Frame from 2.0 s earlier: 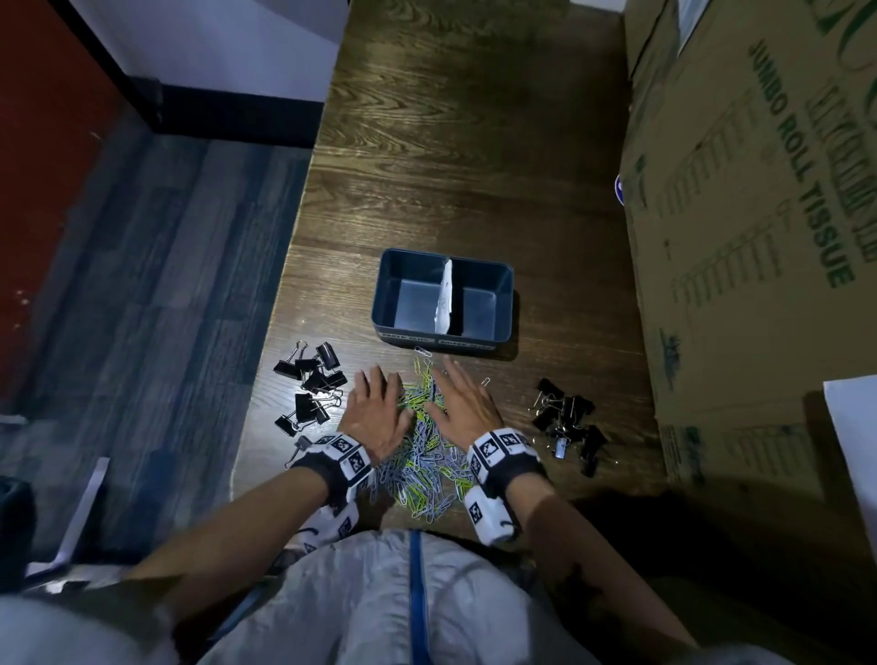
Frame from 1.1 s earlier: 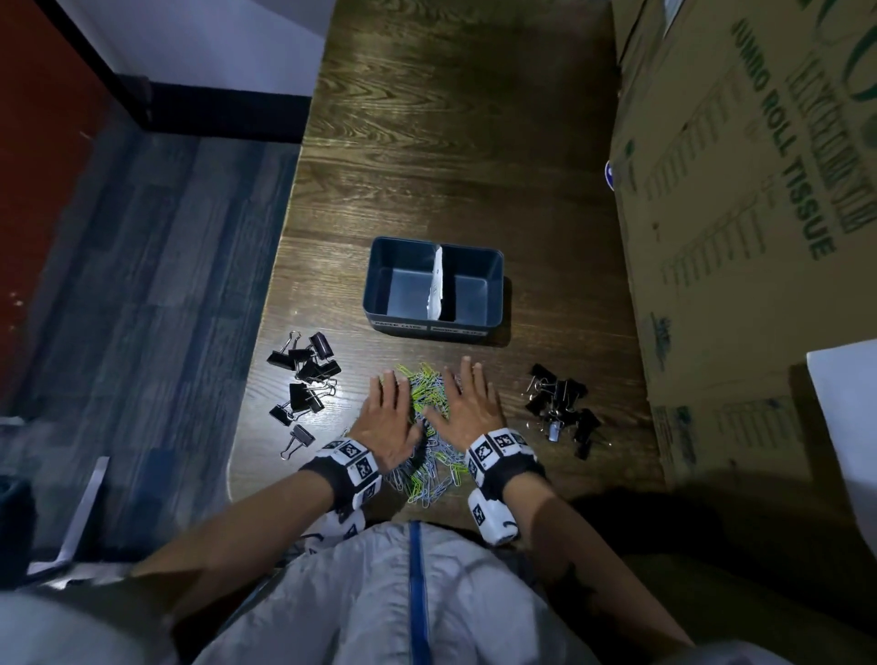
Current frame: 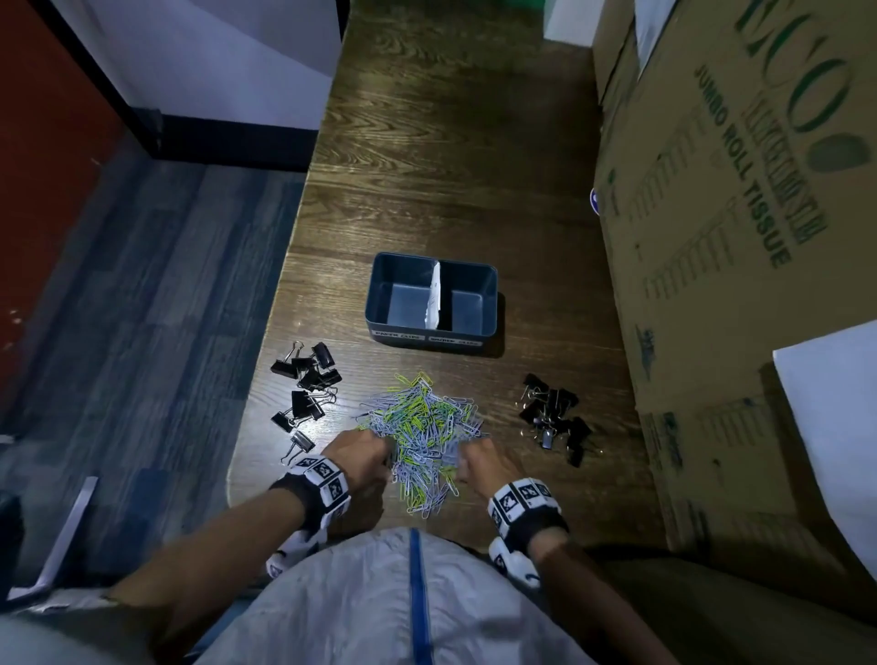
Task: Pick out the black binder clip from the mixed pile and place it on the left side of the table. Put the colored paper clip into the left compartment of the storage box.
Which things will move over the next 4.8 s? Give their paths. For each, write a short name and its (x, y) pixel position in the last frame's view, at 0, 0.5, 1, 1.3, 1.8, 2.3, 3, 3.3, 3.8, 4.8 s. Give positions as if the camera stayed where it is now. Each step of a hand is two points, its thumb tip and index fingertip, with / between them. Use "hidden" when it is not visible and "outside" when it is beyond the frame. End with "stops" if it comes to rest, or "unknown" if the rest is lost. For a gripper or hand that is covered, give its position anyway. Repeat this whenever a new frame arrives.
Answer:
left hand: (389, 469)/(382, 459) (388, 511)/(385, 505) (360, 475)/(357, 459) (362, 470)/(365, 431) (396, 466)/(383, 400) (404, 446)/(409, 404) (399, 363)/(403, 366) (416, 304)/(414, 277) (388, 408)/(384, 371) (380, 421)/(386, 421)
right hand: (455, 475)/(458, 470) (447, 517)/(453, 509) (455, 479)/(465, 437) (450, 479)/(465, 414) (444, 453)/(466, 393) (432, 445)/(438, 399) (468, 409)/(458, 409) (448, 350)/(442, 349) (431, 324)/(429, 318) (457, 418)/(455, 407)

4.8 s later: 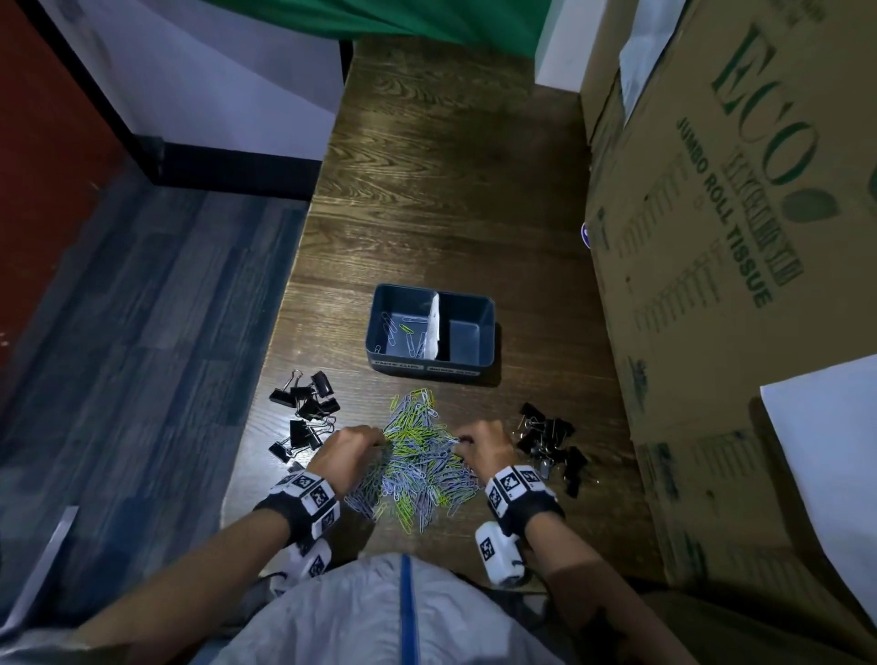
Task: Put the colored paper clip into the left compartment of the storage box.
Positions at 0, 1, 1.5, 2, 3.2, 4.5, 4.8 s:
left hand: (378, 451)/(385, 451) (380, 432)/(396, 414) (399, 465)/(411, 412) (391, 456)/(400, 442) (372, 413)/(385, 399) (388, 435)/(397, 437) (390, 374)/(399, 374)
right hand: (455, 448)/(453, 437) (421, 326)/(422, 316) (438, 473)/(438, 416) (454, 460)/(439, 435) (413, 314)/(412, 309) (454, 454)/(438, 446) (453, 451)/(441, 443)

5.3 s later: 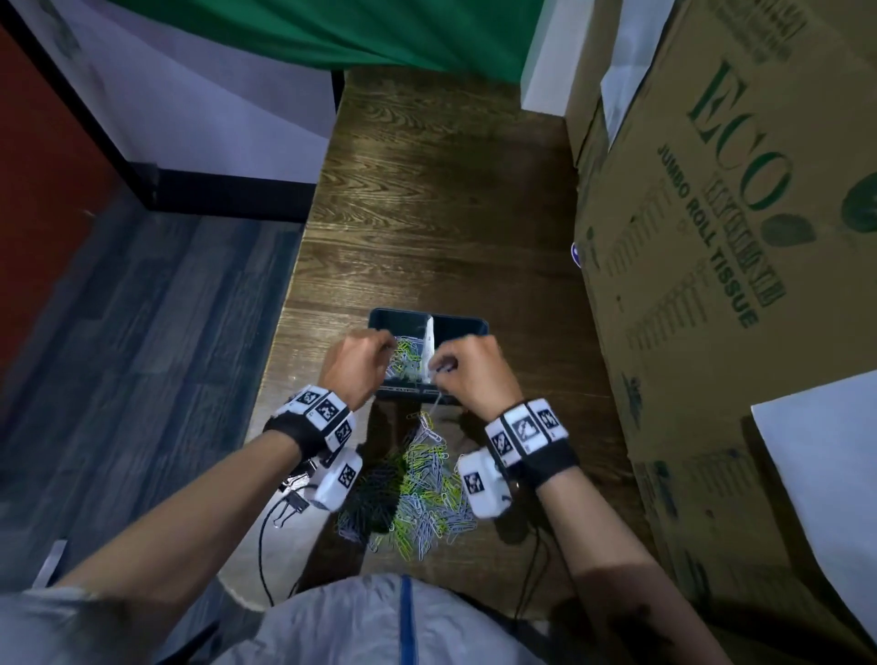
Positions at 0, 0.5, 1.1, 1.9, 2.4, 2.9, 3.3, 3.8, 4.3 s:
left hand: (386, 351)/(394, 348) (362, 484)/(365, 449) (365, 527)/(380, 465) (374, 442)/(385, 440) (402, 343)/(402, 326) (374, 461)/(370, 428) (383, 529)/(382, 458) (375, 542)/(378, 457) (368, 498)/(380, 487)
right hand: (435, 374)/(429, 369) (422, 395)/(415, 384) (431, 514)/(448, 456) (444, 476)/(441, 459) (432, 392)/(432, 383) (404, 380)/(401, 376) (397, 504)/(396, 443) (433, 531)/(453, 465) (433, 496)/(433, 481)

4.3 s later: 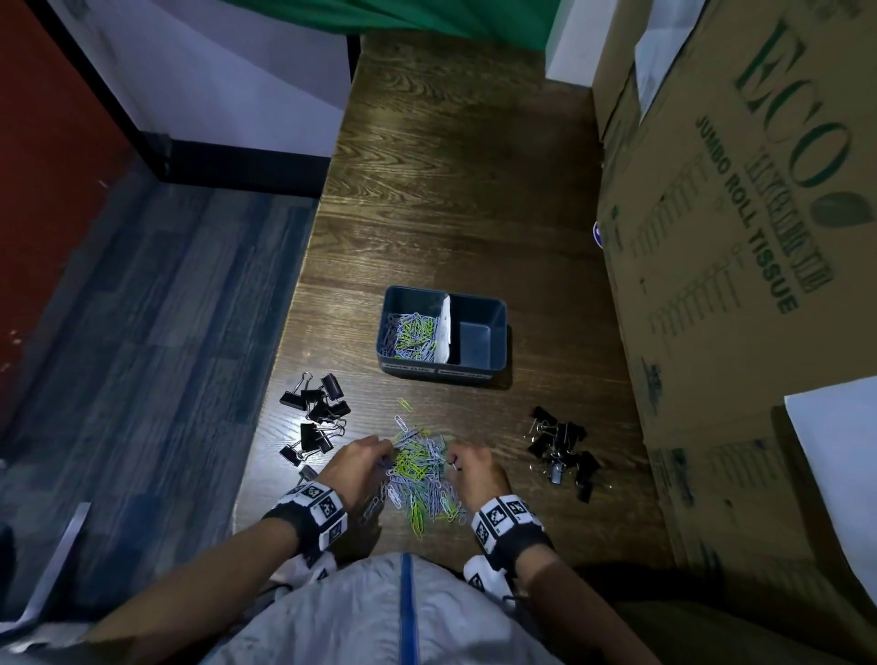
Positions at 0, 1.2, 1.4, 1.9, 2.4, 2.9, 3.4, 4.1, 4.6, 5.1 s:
pile of colored paper clips: (417, 476) (429, 476) (429, 476) (432, 486) (423, 479) (425, 475) (422, 474) (430, 480) (430, 480) (424, 475)
left hand: (382, 475)/(393, 465) (398, 425)/(398, 394) (420, 445)/(408, 399) (414, 487)/(433, 447) (379, 524)/(380, 463) (415, 507)/(400, 436) (392, 470)/(405, 459) (425, 326)/(429, 315) (396, 445)/(398, 412) (371, 512)/(388, 443)
right hand: (446, 476)/(446, 460) (432, 314)/(437, 307) (452, 386)/(450, 388) (459, 478)/(443, 447) (464, 525)/(464, 459) (441, 511)/(455, 436) (466, 475)/(445, 455) (474, 425)/(473, 419) (429, 320)/(431, 308) (475, 518)/(470, 443)

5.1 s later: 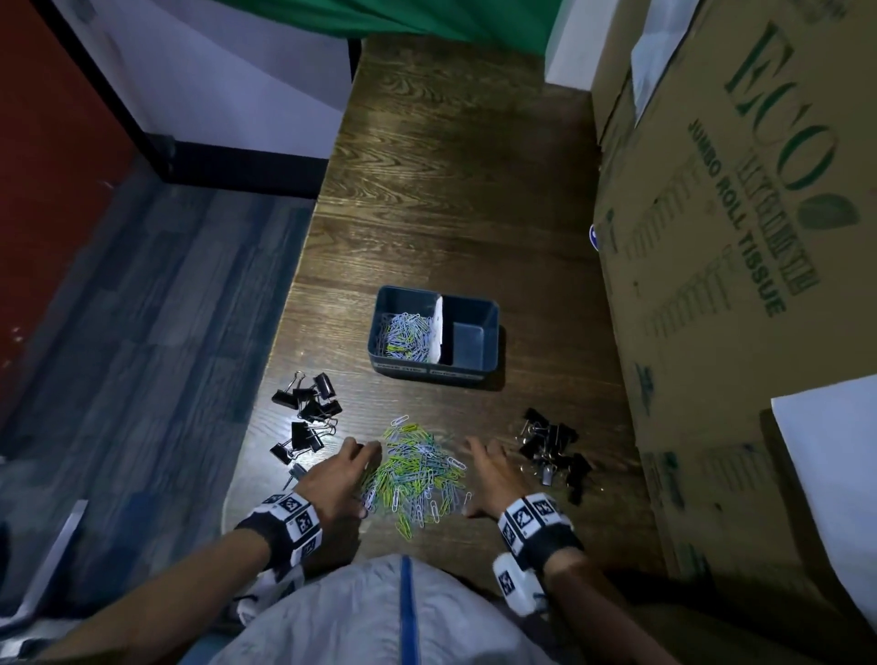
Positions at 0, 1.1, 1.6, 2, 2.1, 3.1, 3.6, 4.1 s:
left hand: (360, 511)/(378, 442) (394, 450)/(398, 448) (414, 326)/(415, 311) (371, 400)/(388, 390) (374, 431)/(382, 411) (378, 467)/(386, 459) (398, 359)/(404, 351) (378, 379)/(385, 374)
right hand: (464, 518)/(461, 443) (472, 466)/(462, 458) (445, 430)/(443, 429) (425, 339)/(422, 329) (424, 340)/(423, 328) (466, 473)/(451, 463) (464, 450)/(459, 444) (433, 331)/(428, 320)

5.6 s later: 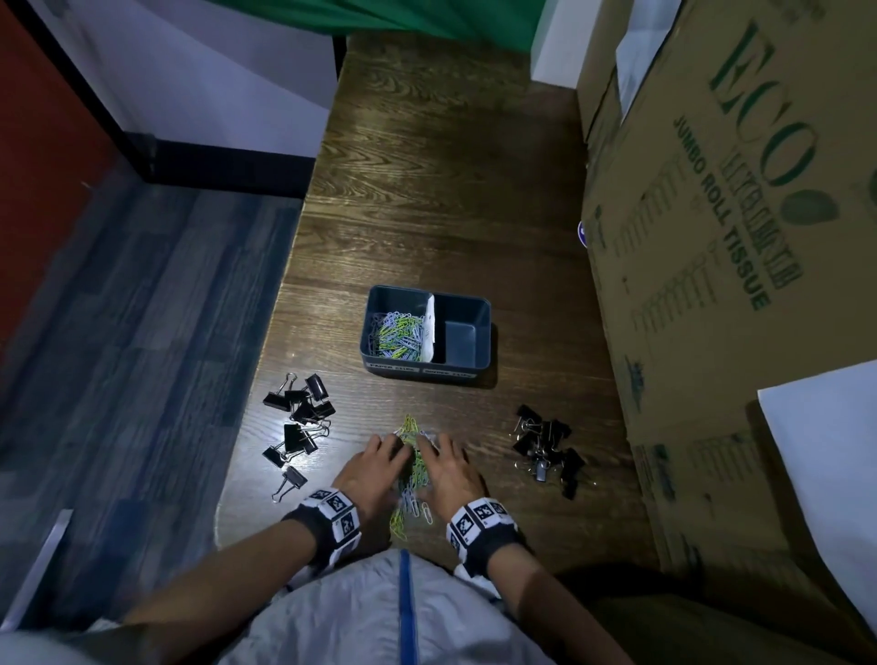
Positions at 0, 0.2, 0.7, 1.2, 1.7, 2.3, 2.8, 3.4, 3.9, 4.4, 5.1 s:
pile of colored paper clips: (411, 476) (408, 472) (407, 473) (408, 474) (408, 474) (405, 477) (406, 477) (410, 475) (410, 475) (401, 490) (403, 484)
left hand: (395, 494)/(410, 440) (378, 471)/(396, 449) (370, 446)/(377, 444) (392, 336)/(393, 316) (367, 457)/(362, 424) (384, 490)/(401, 451) (376, 460)/(390, 452) (393, 338)/(393, 320) (368, 448)/(365, 411) (390, 498)/(391, 444) (369, 518)/(360, 448)
right hand: (420, 498)/(420, 440) (442, 484)/(429, 449) (450, 470)/(455, 456) (436, 400)/(433, 386) (417, 339)/(421, 319) (420, 500)/(413, 454) (440, 471)/(433, 457) (423, 404)/(419, 402) (411, 322)/(406, 303) (409, 471)/(398, 423) (436, 524)/(441, 457)

